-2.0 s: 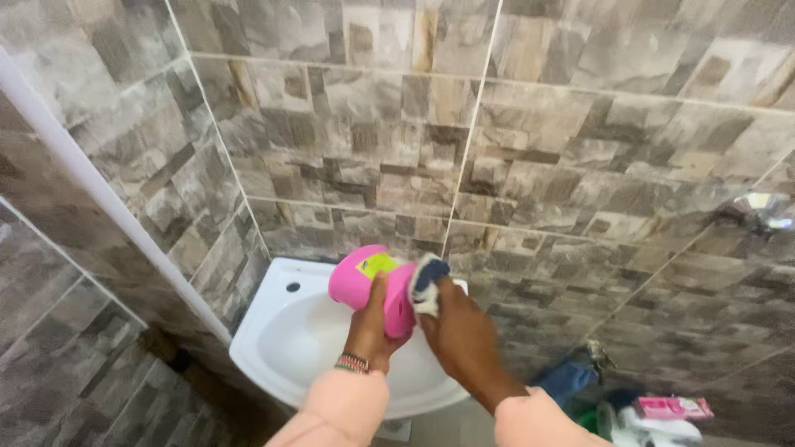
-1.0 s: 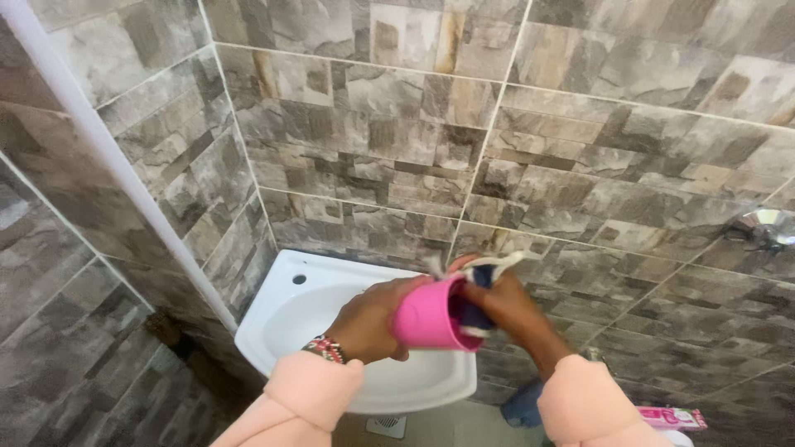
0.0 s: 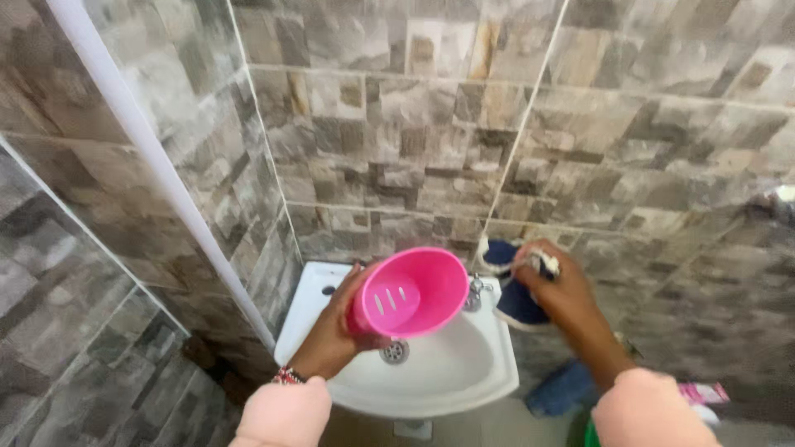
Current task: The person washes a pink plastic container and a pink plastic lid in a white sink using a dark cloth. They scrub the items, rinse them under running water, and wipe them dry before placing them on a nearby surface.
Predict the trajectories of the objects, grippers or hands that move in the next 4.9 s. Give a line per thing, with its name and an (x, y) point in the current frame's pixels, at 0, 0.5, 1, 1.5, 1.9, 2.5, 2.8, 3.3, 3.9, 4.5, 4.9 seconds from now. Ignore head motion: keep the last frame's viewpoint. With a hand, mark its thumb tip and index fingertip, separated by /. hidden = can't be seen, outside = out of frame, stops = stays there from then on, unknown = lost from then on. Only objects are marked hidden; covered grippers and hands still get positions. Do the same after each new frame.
pink plastic container: (411, 293) (443, 263) (575, 249) (597, 218) (640, 209) outside outside outside outside outside outside
dark blue cloth with white trim: (518, 283) (565, 255) (665, 317) (724, 192) (694, 221) (713, 225) stops
left hand: (395, 351)/(382, 271) (423, 316)/(415, 237) (538, 297)/(544, 218) (573, 272)/(567, 186) (616, 263)/(608, 183) (702, 339)/(693, 273) outside outside outside outside outside
right hand: (516, 267)/(517, 262) (602, 213)/(575, 214) (737, 234)/(725, 277) (750, 151)/(717, 153) (721, 190)/(704, 196) outside outside outside outside outside outside

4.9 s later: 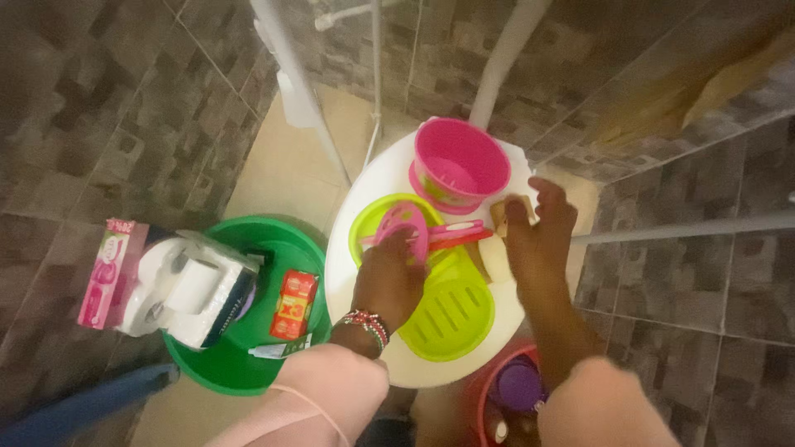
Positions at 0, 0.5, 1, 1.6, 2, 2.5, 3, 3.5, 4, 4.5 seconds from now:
pink oval lid with holes: (401, 233) (281, 317) hidden hidden hidden hidden hidden outside hidden hidden
left hand: (416, 264)/(414, 235) (296, 259)/(324, 235) outside unknown
right hand: (511, 204)/(534, 185) (470, 222)/(482, 189) outside outside unknown

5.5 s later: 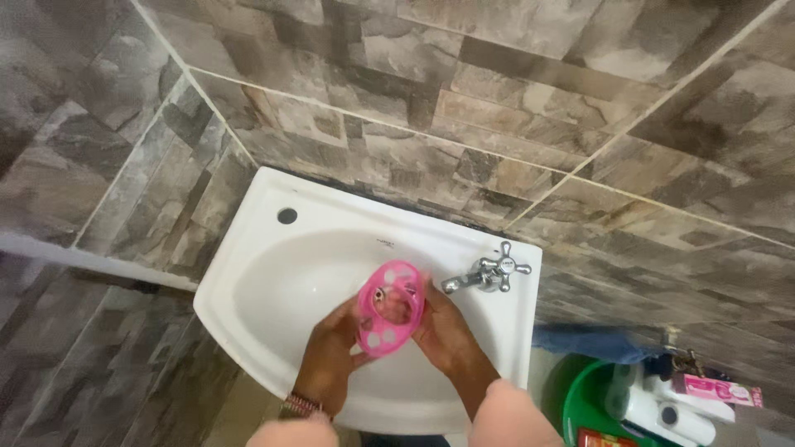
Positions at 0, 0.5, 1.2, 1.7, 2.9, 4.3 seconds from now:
pink oval lid with holes: (390, 308) (383, 311) (379, 305) (378, 316) (402, 277) (357, 295)
left hand: (355, 314)/(369, 302) (364, 298)/(374, 288) (351, 291)/(363, 282) (378, 283)/(374, 285) (487, 265)/(483, 266) (347, 299)/(357, 273)
right hand: (429, 277)/(399, 285) (422, 306)/(405, 297) (396, 286)/(391, 267) (446, 283)/(430, 278) (439, 285)/(430, 279) (357, 278)/(367, 248)

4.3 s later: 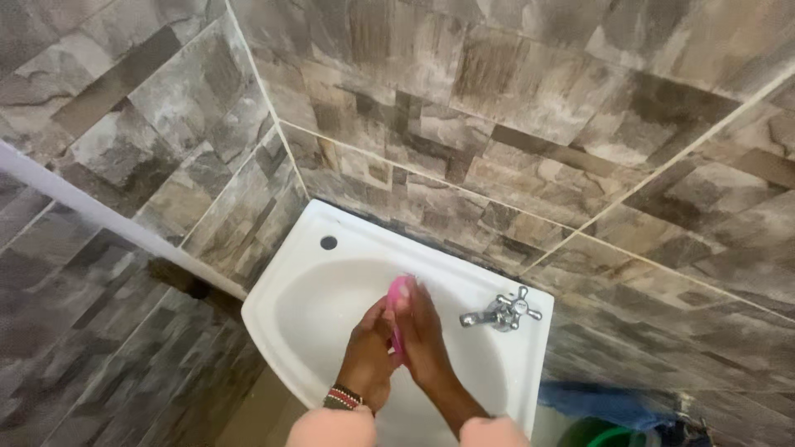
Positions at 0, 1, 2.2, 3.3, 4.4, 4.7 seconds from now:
pink oval lid with holes: (397, 315) (384, 303) (417, 361) (419, 368) (425, 358) (422, 368)
left hand: (389, 319)/(398, 297) (361, 284)/(400, 293) (406, 323)/(408, 329) (401, 314)/(414, 300) (400, 342)/(415, 323) (410, 346)/(414, 331)
right hand: (401, 299)/(409, 275) (375, 313)/(381, 302) (437, 338)/(437, 341) (435, 317)/(428, 321) (439, 322)/(441, 325) (430, 334)/(456, 337)

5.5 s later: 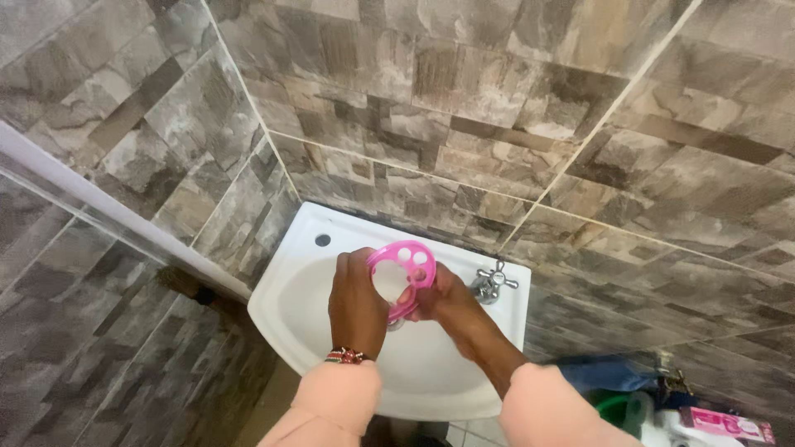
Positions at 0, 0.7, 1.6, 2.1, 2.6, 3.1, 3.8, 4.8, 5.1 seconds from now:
pink oval lid with holes: (401, 281) (394, 288) (439, 249) (462, 248) (383, 309) (412, 291) (418, 302) (422, 315) (420, 317)
left hand: (391, 286)/(373, 257) (378, 296)/(378, 270) (470, 276)/(469, 252) (472, 263)/(470, 255) (370, 293)/(372, 287) (384, 293)/(397, 291) (406, 296)/(403, 288) (398, 295)/(405, 297) (406, 284)/(403, 277)
right hand: (408, 290)/(404, 276) (435, 276)/(426, 275) (448, 291)/(438, 288) (463, 291)/(458, 288) (441, 287)/(442, 287) (397, 307)/(384, 300) (435, 292)/(428, 309) (438, 289)/(425, 285) (443, 296)/(419, 305)

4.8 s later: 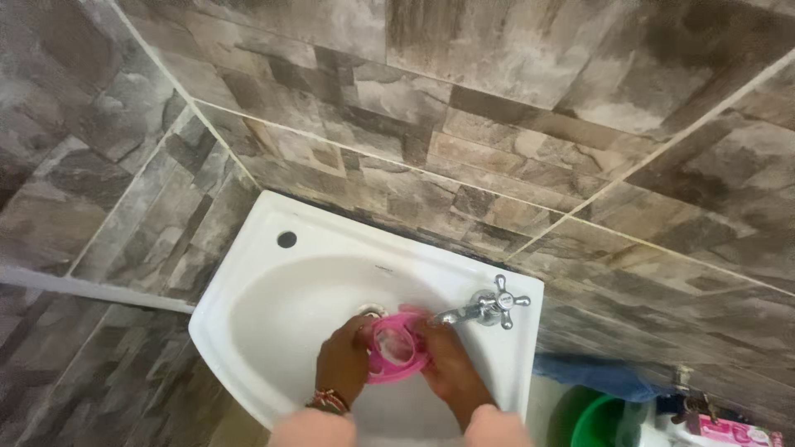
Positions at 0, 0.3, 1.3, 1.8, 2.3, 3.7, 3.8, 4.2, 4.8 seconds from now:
pink oval lid with holes: (395, 345) (392, 350) (378, 326) (369, 336) (355, 322) (387, 291) (375, 247) (362, 256) (381, 221)
left hand: (367, 320)/(377, 320) (378, 307)/(376, 296) (491, 306)/(472, 284) (454, 313)/(409, 271) (317, 297)/(365, 310) (357, 265)/(377, 271) (343, 228)/(359, 230) (319, 237)/(330, 227) (357, 260)/(358, 241)
right hand: (417, 315)/(402, 307) (421, 327)/(392, 335) (425, 310)/(404, 312) (412, 332)/(399, 317) (363, 382)/(323, 331) (376, 259)/(390, 262) (395, 241)/(387, 232) (383, 275)/(373, 230) (424, 236)/(400, 228)

